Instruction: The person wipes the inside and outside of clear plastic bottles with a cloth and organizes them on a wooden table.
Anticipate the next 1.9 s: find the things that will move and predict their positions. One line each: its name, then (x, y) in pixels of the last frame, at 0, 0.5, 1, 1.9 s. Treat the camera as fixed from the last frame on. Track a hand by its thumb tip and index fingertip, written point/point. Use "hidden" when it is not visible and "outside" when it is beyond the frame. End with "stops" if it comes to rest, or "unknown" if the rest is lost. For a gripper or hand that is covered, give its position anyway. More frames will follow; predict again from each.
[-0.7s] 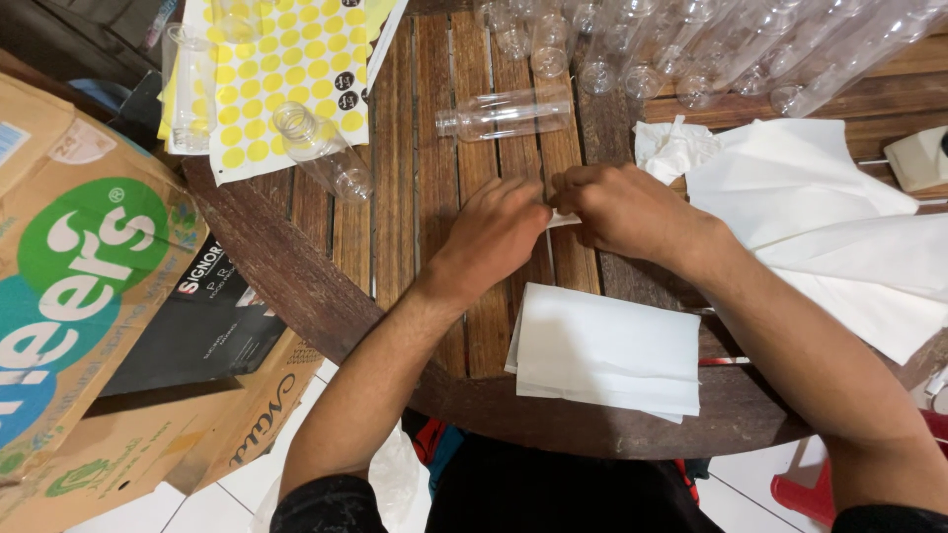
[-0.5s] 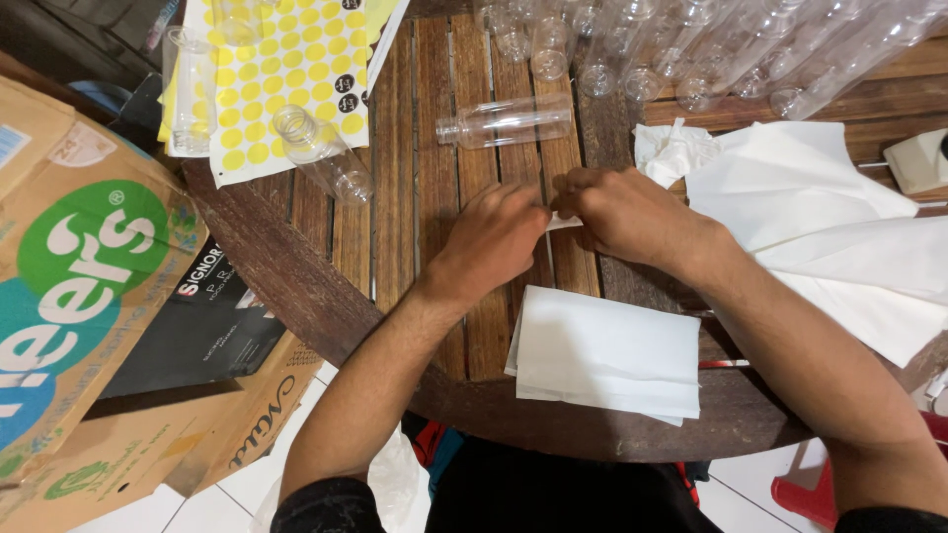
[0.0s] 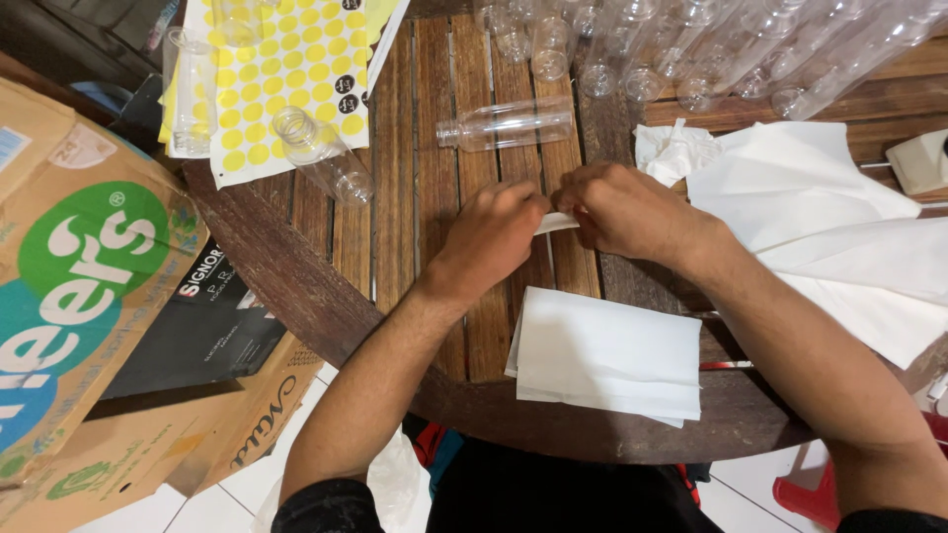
left hand: (535, 221)/(537, 221) (539, 218)/(538, 225) (546, 221)/(538, 234) (544, 232)/(534, 241)

